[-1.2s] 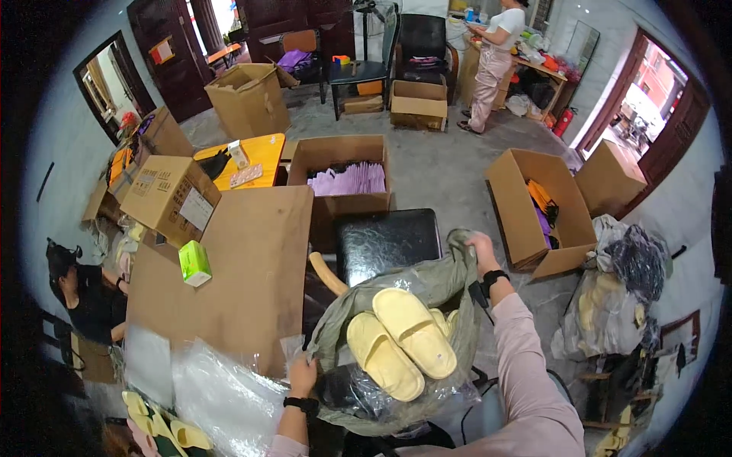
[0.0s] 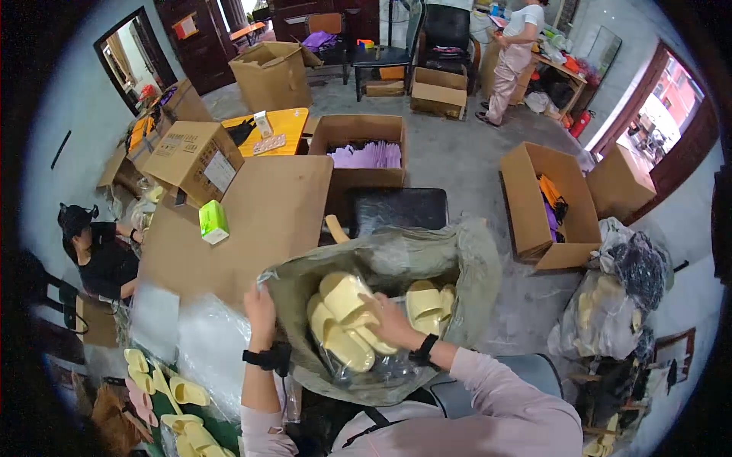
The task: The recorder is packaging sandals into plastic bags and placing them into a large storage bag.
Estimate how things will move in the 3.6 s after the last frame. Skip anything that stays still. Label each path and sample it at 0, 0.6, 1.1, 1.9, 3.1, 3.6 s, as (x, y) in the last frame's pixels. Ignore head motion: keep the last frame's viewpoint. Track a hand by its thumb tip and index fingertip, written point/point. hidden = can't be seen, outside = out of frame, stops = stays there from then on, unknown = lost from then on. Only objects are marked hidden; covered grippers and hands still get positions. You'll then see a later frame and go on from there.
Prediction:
large gray-green woven storage sack: (383, 314) (372, 315) (382, 319) (329, 345) (227, 384) (227, 384)
pair of yellow sandals in clear plastic bag: (348, 322) (338, 308) (338, 308) (338, 308) hidden hidden
left hand: (262, 282)/(266, 278) (258, 290)/(258, 286) (252, 223)/(257, 219) (314, 364)/(292, 352) (244, 444)/(233, 448) (218, 436)/(203, 429)
right hand: (370, 323)/(363, 294) (385, 357)/(385, 332) (443, 397)/(445, 394) (402, 383)/(406, 382) (289, 392)/(276, 379) (285, 395)/(276, 383)

